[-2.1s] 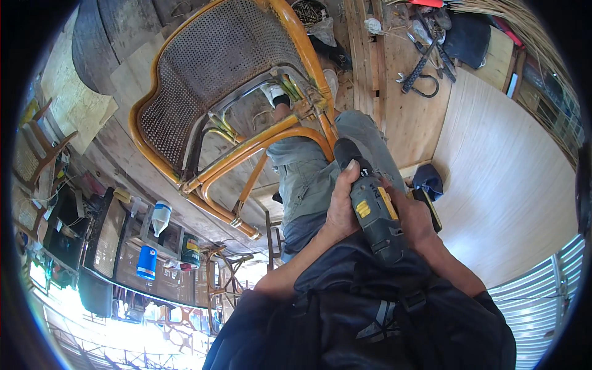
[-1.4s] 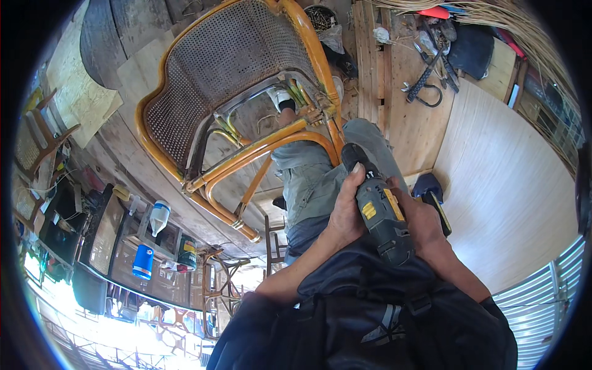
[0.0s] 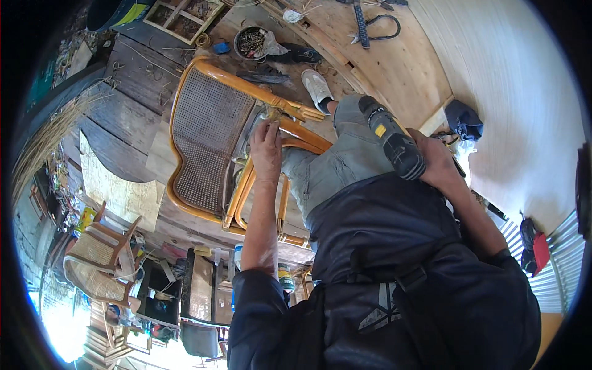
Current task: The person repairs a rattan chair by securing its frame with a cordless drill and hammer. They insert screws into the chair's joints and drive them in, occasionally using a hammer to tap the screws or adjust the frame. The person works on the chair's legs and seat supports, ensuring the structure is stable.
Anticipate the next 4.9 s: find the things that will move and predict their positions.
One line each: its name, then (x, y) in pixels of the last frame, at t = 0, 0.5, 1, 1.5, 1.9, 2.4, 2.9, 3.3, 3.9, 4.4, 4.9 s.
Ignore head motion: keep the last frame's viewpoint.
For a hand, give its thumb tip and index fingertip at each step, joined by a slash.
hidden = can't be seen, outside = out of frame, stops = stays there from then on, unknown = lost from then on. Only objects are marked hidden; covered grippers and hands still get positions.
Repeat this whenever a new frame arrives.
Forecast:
black and yellow cordless drill: (396, 143) (392, 136) (363, 180) (342, 188) (341, 187) (337, 184) (339, 182) (334, 184) (337, 181) (345, 187) (350, 188)
left hand: (278, 137)/(276, 121) (282, 128)/(278, 115) (292, 164)/(328, 151) (284, 174)/(329, 155) (286, 172)/(327, 158) (286, 169)/(324, 157) (287, 165)/(324, 154) (283, 164)/(321, 154) (281, 158)/(320, 150) (279, 164)/(289, 157) (287, 123)/(275, 129)
right hand: (402, 157)/(407, 136) (397, 153)/(401, 128) (375, 186)/(365, 153) (367, 187)/(341, 153) (360, 190)/(340, 155) (359, 186)/(341, 153) (357, 184)/(341, 152) (358, 179)/(341, 149) (367, 172)/(345, 143) (359, 189)/(347, 153) (362, 187)/(352, 156)

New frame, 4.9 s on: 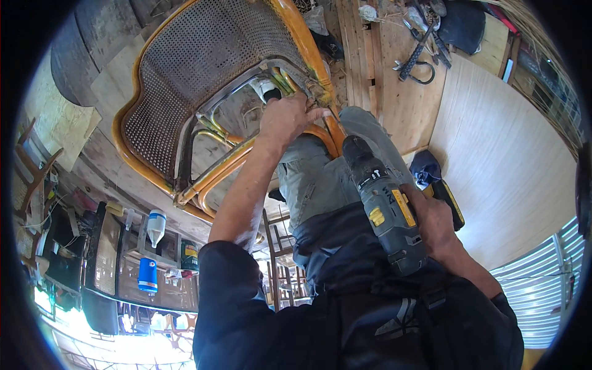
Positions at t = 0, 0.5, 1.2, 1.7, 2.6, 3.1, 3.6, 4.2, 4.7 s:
left hand: (327, 112)/(299, 108) (324, 110)/(298, 109) (329, 108)/(332, 117) (332, 106)/(326, 119) (376, 183)/(397, 195) (377, 182)/(397, 199) (378, 181)/(396, 197) (377, 177)/(395, 193) (376, 174)/(394, 192)

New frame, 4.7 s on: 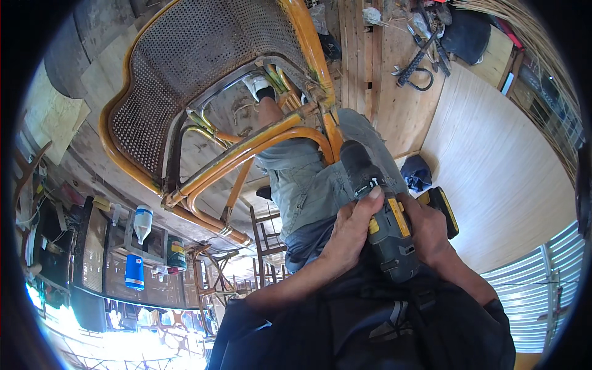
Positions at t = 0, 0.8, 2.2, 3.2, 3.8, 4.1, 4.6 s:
black and yellow cordless drill: (388, 222) (383, 219) (418, 117) (412, 113) stops
orange rattan chair with woven back: (211, 92) (211, 92) (254, 82) (249, 71) (284, 73) (273, 70) (326, 37)
left hand: (375, 189)/(390, 206) (370, 187)/(385, 205) (273, 135)/(259, 122) (258, 123)/(254, 133) (310, 112)/(292, 119) (302, 118)/(286, 128) (352, 52)/(342, 48)
right hand: (402, 220)/(401, 194) (398, 218)/(396, 192) (412, 137)/(435, 124) (410, 114)/(421, 115) (367, 75)/(361, 72) (371, 77)/(369, 73) (395, 32)/(398, 22)

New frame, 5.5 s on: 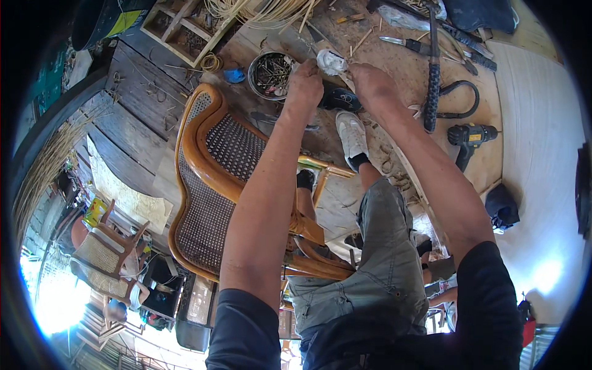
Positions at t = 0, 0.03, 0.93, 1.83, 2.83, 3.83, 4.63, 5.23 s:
orange rattan chair with woven back: (239, 190) (239, 190) (239, 190) (252, 216) (265, 212) (268, 214) stops
thin wooden glue stick: (347, 72) (347, 73) (349, 73) (353, 99) (318, 253) (316, 263) (309, 263) (306, 263)
left hand: (319, 78)/(319, 60) (320, 78)/(319, 61) (218, 232)/(222, 222) (278, 232)/(280, 240) (286, 243)/(291, 255) stops
right hand: (361, 78)/(357, 74) (361, 79)/(357, 76) (354, 78)/(359, 87) (372, 111)/(367, 108) (338, 255)/(337, 247) (342, 276)/(340, 269) (331, 275)/(329, 268) (327, 277)/(330, 271)

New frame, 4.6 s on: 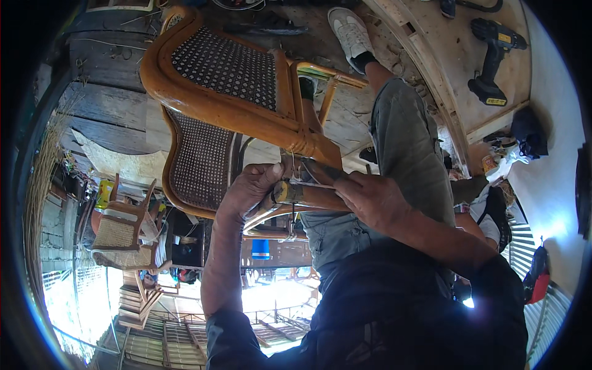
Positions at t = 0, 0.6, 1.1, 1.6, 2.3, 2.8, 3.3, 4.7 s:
orange rattan chair with woven back: (246, 129) (247, 129) (246, 127) (237, 123) (237, 123) (236, 122) (239, 125) (219, 142)
thin wooden glue stick: (314, 184) (309, 184) (315, 182) outside outside (336, 135) (319, 181) outside
left hand: (279, 164)/(290, 178) (279, 162)/(288, 177) (277, 163)/(287, 178) (284, 160)/(295, 173) (285, 161)/(295, 172) (286, 159)/(297, 170) (284, 158)/(295, 171) (260, 181)/(270, 177)
right hand: (344, 197)/(340, 188) (338, 201)/(341, 193) (353, 195)/(355, 191) outside outside (366, 141)/(365, 130) (346, 194)/(344, 183) outside

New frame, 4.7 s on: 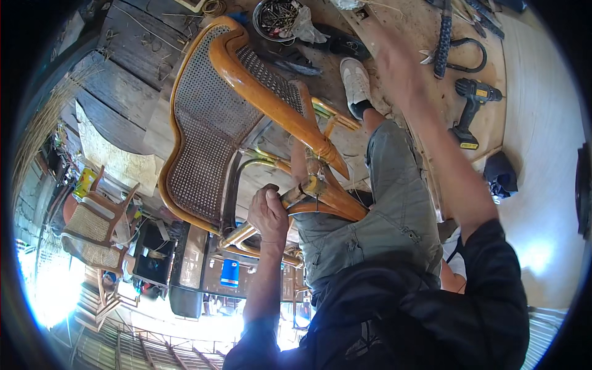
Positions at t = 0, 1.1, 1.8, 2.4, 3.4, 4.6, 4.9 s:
black and yellow cordless drill: (473, 105) (473, 105) (473, 105) (478, 107) (369, 319) (336, 318) (337, 314)
orange rattan chair with woven back: (250, 143) (245, 143) (246, 136) (243, 138) (226, 182) stops
left hand: (269, 190)/(275, 190) (270, 188)/(274, 184) (271, 188)/(273, 184) (258, 212)/(252, 202) (344, 267)/(395, 259) (321, 260)/(364, 260) (320, 255)/(365, 254)
right hand: (375, 58)/(369, 34) (369, 80)/(368, 78) (397, 69)/(381, 57) (465, 107)/(487, 109) (408, 288)/(420, 252) (388, 308)/(393, 267) (387, 305)/(392, 263)

